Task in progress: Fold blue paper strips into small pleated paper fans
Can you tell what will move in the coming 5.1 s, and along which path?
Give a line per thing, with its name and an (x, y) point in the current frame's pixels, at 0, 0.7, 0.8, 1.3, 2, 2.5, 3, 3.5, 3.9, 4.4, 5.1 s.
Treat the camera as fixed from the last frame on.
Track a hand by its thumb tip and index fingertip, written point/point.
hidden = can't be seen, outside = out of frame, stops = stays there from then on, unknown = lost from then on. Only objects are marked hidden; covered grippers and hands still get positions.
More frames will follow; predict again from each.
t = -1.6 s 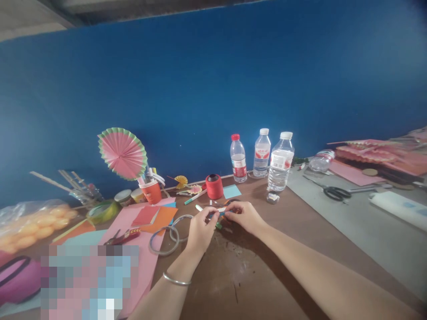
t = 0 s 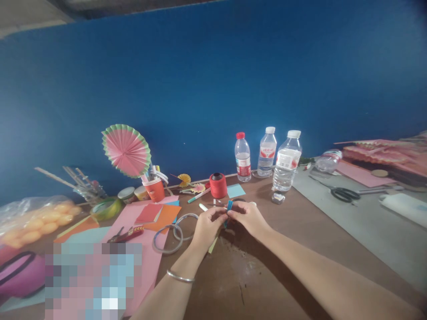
bright blue pleated paper: (230, 208) (227, 211) (227, 211) (229, 207) (245, 195) (255, 188) (238, 203) (231, 208) (229, 214) (226, 212) (230, 207)
white-handled craft knife: (252, 204) hidden hidden hidden (239, 208) (246, 207) (240, 206) (252, 203) (250, 197) hidden hidden
left hand: (228, 215)/(228, 211) (225, 213)/(224, 212) (224, 213)/(224, 211) (228, 216)/(228, 213) (219, 215)/(223, 213) (195, 209)/(198, 206) (233, 222)/(235, 218) (230, 220)/(230, 211) (230, 219)/(228, 211) (221, 211)/(221, 210) (215, 208)/(216, 214)
right hand: (229, 212)/(226, 210) (230, 211)/(226, 209) (230, 211)/(227, 209) (229, 214)/(227, 211) (246, 195)/(244, 196) (254, 190)/(252, 189) (238, 205)/(235, 204) (231, 214)/(225, 205) (230, 214)/(230, 208) (233, 206)/(235, 209) (239, 199)/(239, 205)

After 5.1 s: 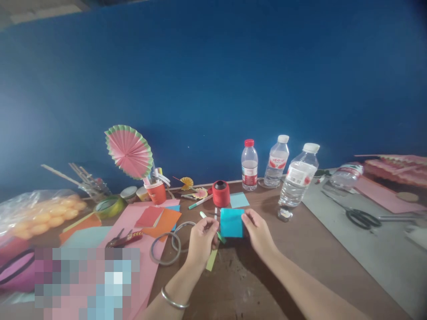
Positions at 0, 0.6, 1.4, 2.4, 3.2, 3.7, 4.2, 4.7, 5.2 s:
bright blue pleated paper: (232, 222) (243, 214) (230, 251) outside outside stops
white-handled craft knife: hidden (227, 218) (233, 221) (271, 226) (276, 229) (279, 232) stops
left hand: (216, 222)/(217, 228) (205, 230)/(213, 221) (226, 238)/(227, 238) (214, 260)/(218, 270) (207, 258)/(215, 233) (209, 258)/(207, 225) (207, 256)/(206, 227) (207, 260)/(207, 227) (219, 253)/(211, 228)
right hand: (243, 214)/(242, 220) (253, 208)/(252, 213) (239, 227)/(236, 225) (272, 225)/(269, 223) (239, 203)/(231, 198) (215, 250)/(212, 247) (217, 261)/(210, 260) (218, 260)/(213, 264) (212, 268)/(208, 271)

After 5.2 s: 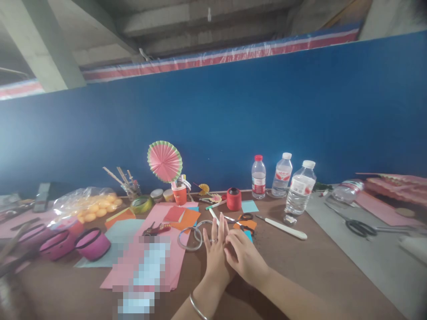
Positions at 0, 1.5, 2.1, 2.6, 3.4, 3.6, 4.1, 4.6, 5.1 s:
bright blue pleated paper: (247, 236) (247, 236) (247, 236) (231, 232) (222, 224) stops
pale blue paper square: (249, 206) (249, 206) (249, 206) (249, 221) (248, 254) (246, 256) (250, 256) (249, 269) (249, 270)
left hand: (235, 242)/(229, 221) (228, 241)/(223, 220) (240, 250)/(244, 235) (249, 259)/(246, 243) (225, 233)/(228, 224) (233, 242)/(237, 238) (243, 262)/(246, 255) (251, 313)/(244, 272) (248, 308)/(242, 274)
right hand: (231, 249)/(228, 250) (227, 250)/(228, 247) (245, 218)/(242, 216) (251, 207)/(245, 201) (245, 246)/(245, 241) (245, 247)/(243, 245) (244, 245)/(240, 243) (243, 254)/(236, 256) (244, 256)/(237, 258)

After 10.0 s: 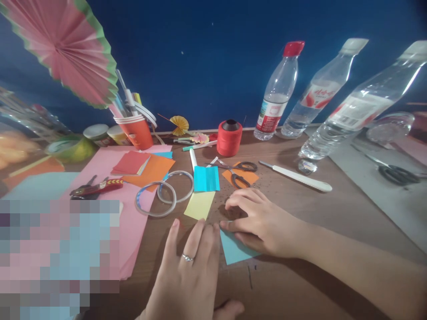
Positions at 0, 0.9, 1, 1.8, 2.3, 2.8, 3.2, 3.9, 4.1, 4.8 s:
pale blue paper square: (238, 246) (238, 244) (238, 245) (241, 243) (241, 241) (241, 240) (241, 239) (241, 240) (242, 242) (247, 249)
left hand: (246, 297)/(220, 232) (244, 301)/(223, 236) (243, 297)/(220, 234) (238, 281)/(223, 229) (239, 281)/(222, 228) (239, 281)/(224, 229) (237, 284)/(224, 230) (238, 287)/(232, 233) (238, 288)/(231, 235) (233, 234)/(236, 231)
right hand: (238, 232)/(225, 228) (239, 226)/(226, 226) (239, 226)/(226, 226) (238, 226)/(231, 224) (245, 220)/(253, 225) (258, 218)/(264, 226) (255, 208)/(247, 212) (242, 218)/(244, 223) (242, 220)/(240, 222) (244, 222)/(243, 230)

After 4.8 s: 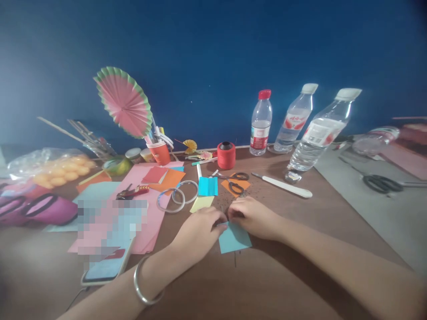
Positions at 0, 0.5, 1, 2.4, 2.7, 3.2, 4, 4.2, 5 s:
left hand: (223, 224)/(226, 223) (220, 218)/(224, 223) (220, 218)/(224, 222) (222, 231)/(221, 233) (221, 231)/(224, 226) (220, 231)/(222, 225) (217, 233)/(233, 224) (218, 233)/(232, 224) (218, 232)/(220, 230)
right hand: (234, 218)/(232, 223) (231, 218)/(230, 223) (237, 217)/(234, 222) (237, 223)/(240, 227) (245, 223)/(254, 226) (232, 222)/(239, 219) (242, 222)/(244, 214) (239, 226)/(244, 218) (236, 227)/(240, 217)

